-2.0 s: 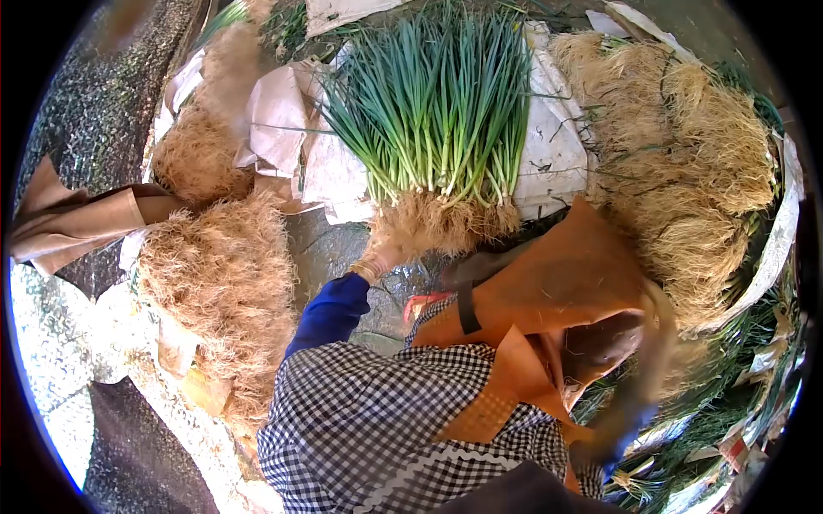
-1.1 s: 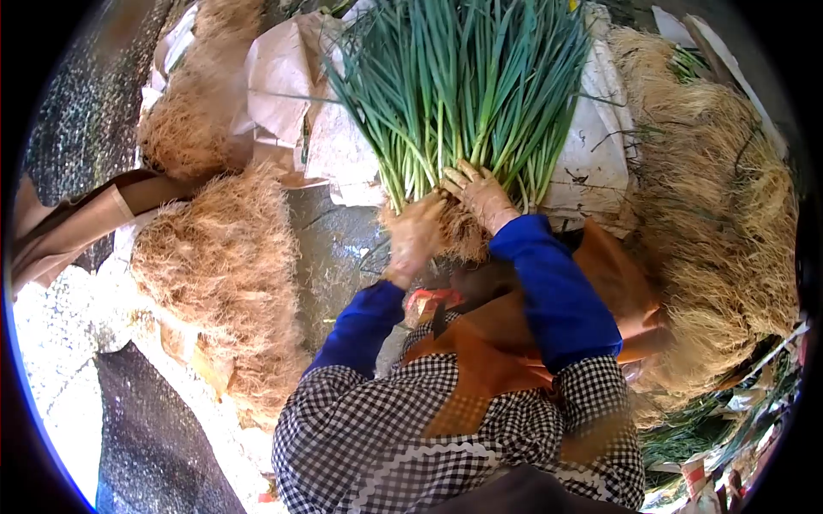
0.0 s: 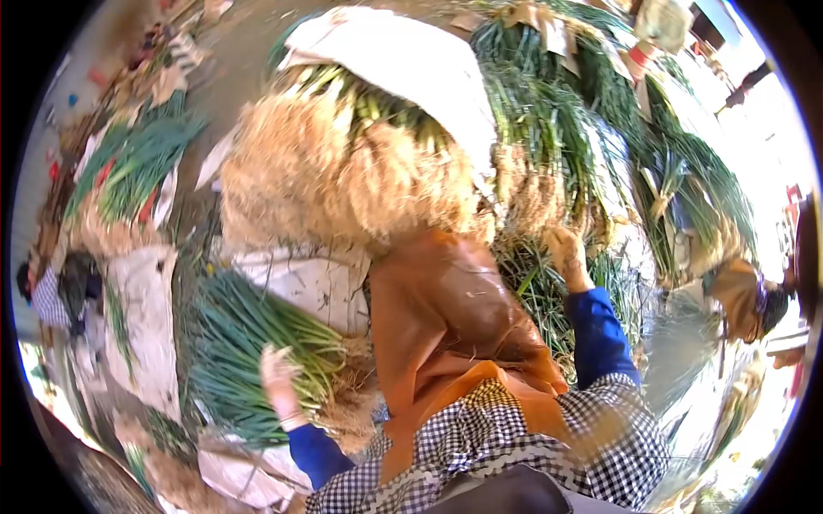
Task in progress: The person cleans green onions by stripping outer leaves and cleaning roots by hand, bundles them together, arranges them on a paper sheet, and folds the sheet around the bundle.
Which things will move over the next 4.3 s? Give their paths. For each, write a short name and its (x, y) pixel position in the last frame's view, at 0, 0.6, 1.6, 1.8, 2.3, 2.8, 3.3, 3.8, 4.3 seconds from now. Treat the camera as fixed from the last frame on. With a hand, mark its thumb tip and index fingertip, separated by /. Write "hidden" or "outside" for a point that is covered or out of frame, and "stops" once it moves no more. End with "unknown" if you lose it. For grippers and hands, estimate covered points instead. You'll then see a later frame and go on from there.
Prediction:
bunch of green onions: hidden (554, 158) (538, 205) (539, 212) (533, 213) (530, 207) (549, 231) (560, 235) (550, 247)
left hand: (284, 367)/(277, 354) (465, 265)/(466, 254) (527, 275)/(524, 266) (531, 278)/(529, 271) (515, 277)/(520, 275) (526, 281)/(521, 268) (543, 278)/(550, 286) (552, 285)/(554, 289) (552, 311)/(548, 304)
right hand: (540, 233)/(538, 227) (553, 179)/(548, 179) (539, 284)/(541, 282) (547, 278)/(545, 273) (550, 303)/(550, 306) (532, 226)/(539, 233) (605, 278)/(596, 287) (623, 325)/(618, 320) (585, 266)/(571, 273)

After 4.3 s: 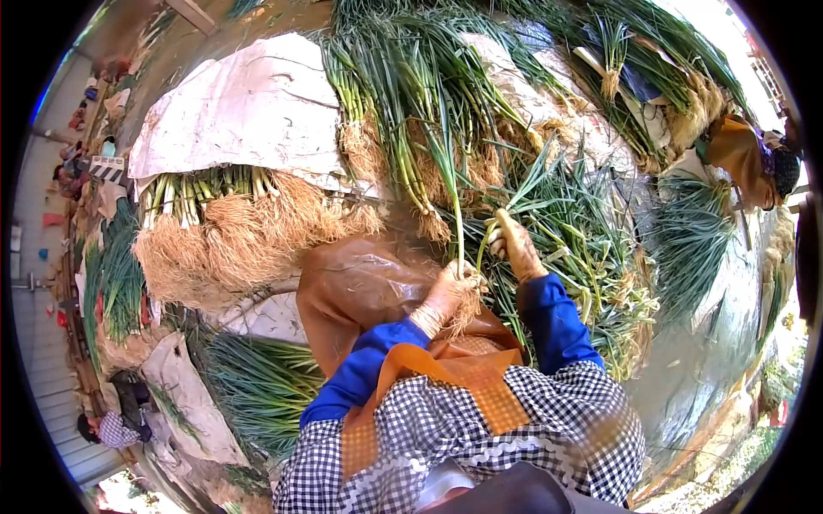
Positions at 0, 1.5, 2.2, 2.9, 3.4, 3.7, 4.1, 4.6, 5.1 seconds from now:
bunch of green onions: (454, 203) (456, 202) (475, 226) (244, 67) (384, 198) (392, 190) (400, 190) stops
left hand: (478, 278)/(472, 270) (467, 261)/(476, 261) (488, 287)/(494, 285) (249, 115)/(276, 58) (439, 240)/(442, 237) (442, 250)/(445, 247) (447, 251)/(439, 234) (440, 248)/(440, 239) (428, 244)/(439, 246)
right hand: (500, 214)/(490, 226) (598, 291)/(608, 288) (489, 262)/(492, 272) (430, 196)/(438, 190) (439, 216)/(429, 221) (429, 180)/(442, 190) (435, 199)/(451, 193) (520, 296)/(522, 286) (448, 186)/(435, 196)

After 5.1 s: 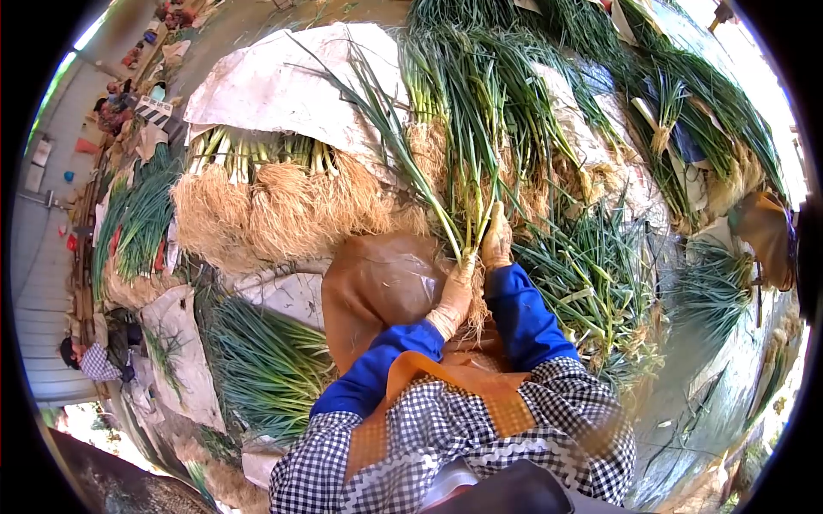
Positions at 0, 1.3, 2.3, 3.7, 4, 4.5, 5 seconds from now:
bunch of green onions: (453, 193) (455, 190) (457, 195) (451, 183) (458, 190) (451, 177) (410, 156)
left hand: (469, 256)/(478, 260) (480, 258)/(476, 252) (476, 260)/(472, 256) (470, 253)/(475, 255) (471, 252)/(474, 247) (471, 254)/(477, 247) (436, 223)/(440, 216)
right hand: (499, 206)/(484, 212) (484, 208)/(491, 203) (476, 255)/(479, 256) (482, 313)/(488, 314) (490, 234)/(487, 232) (492, 191)/(500, 191) (568, 176)/(572, 160)

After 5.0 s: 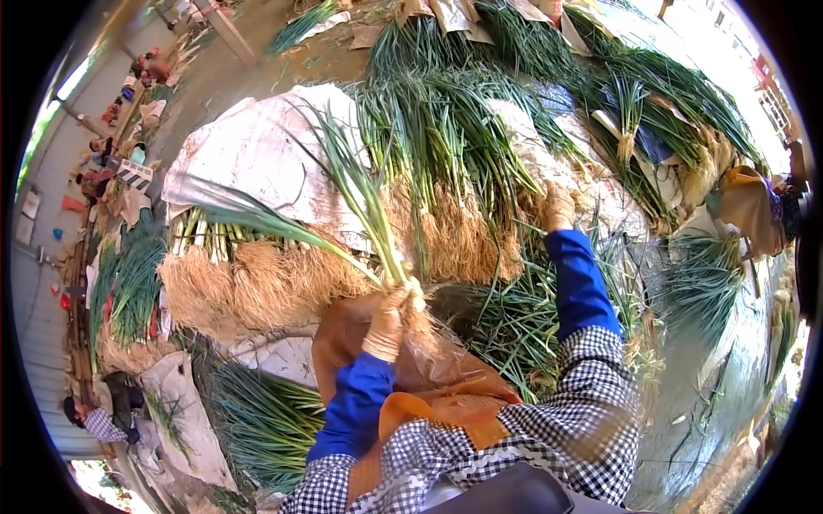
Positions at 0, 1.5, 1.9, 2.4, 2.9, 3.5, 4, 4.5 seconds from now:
bunch of green onions: (373, 225) (434, 249) (434, 249) (431, 246) (367, 222) (399, 243) (439, 256) (437, 251)
left hand: (405, 286)/(409, 278) (465, 323)/(464, 316) (463, 316)/(468, 311) (444, 311)/(456, 304) (391, 287)/(397, 274) (437, 304)/(440, 295) (479, 328)/(479, 318) (470, 321)/(471, 312)
right hand: (535, 209)/(537, 192) (490, 342)/(495, 341) (473, 309)/(466, 301) (472, 308)/(470, 295) (544, 213)/(544, 205) (505, 275)/(497, 270) (490, 255)/(496, 245) (482, 274)/(477, 254)

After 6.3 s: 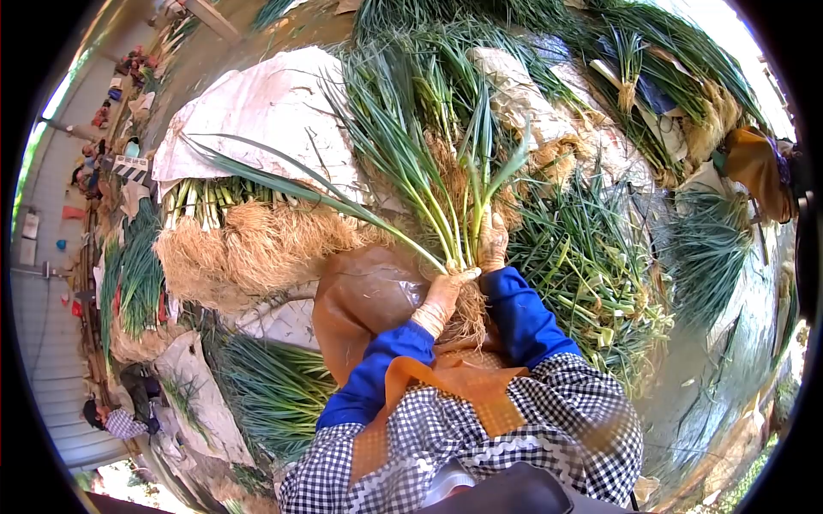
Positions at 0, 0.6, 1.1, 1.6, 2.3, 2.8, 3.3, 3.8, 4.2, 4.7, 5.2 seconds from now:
left hand: (473, 274)/(474, 268) (473, 274)/(479, 268) (472, 275)/(477, 270) (462, 266)/(463, 256) (453, 263)/(458, 257) (460, 269)/(463, 253) (459, 265)/(460, 255) (458, 265)/(462, 254) (475, 280)/(482, 270) (470, 274)/(473, 269) (470, 273)/(471, 262)
right hand: (480, 211)/(474, 219) (539, 213)/(556, 202) (473, 203)/(485, 208) (537, 286)/(545, 281) (469, 233)/(460, 244) (527, 231)/(529, 236) (467, 212)/(472, 212) (522, 239)/(523, 239) (486, 233)/(476, 229) (476, 196)/(481, 203) (491, 222)/(498, 223)

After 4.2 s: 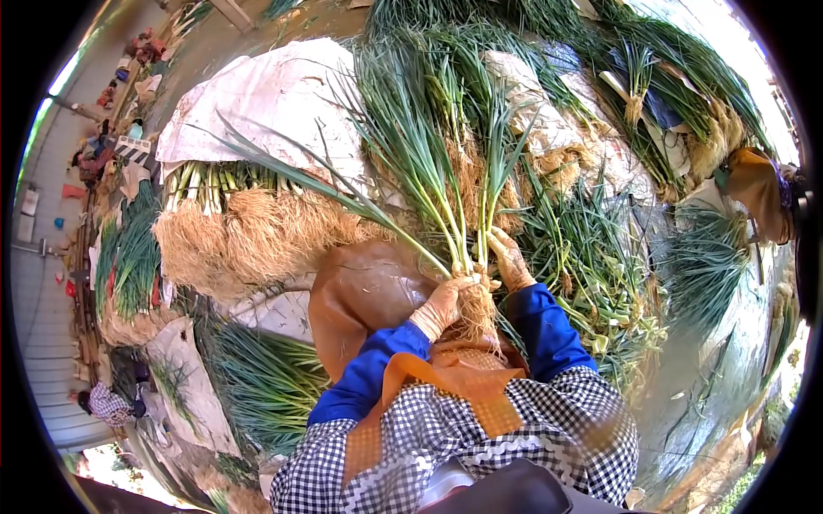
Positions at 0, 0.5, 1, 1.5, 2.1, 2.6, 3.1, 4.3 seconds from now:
bunch of green onions: (446, 203) (441, 199) (445, 204) (444, 203) (439, 202) (438, 192) (270, 104) (393, 194)
left hand: (476, 280)/(484, 271) (471, 274)/(474, 270) (471, 274)/(472, 263) (470, 276)/(468, 264) (464, 271)/(463, 263) (464, 257)/(466, 256) (254, 232)/(274, 181) (443, 257)/(451, 245)
right hand: (489, 235)/(479, 230) (482, 198)/(486, 205) (496, 224)/(502, 226) (480, 252)/(484, 256) (471, 311)/(479, 316) (467, 244)/(468, 229) (576, 269)/(578, 267) (487, 224)/(483, 217)

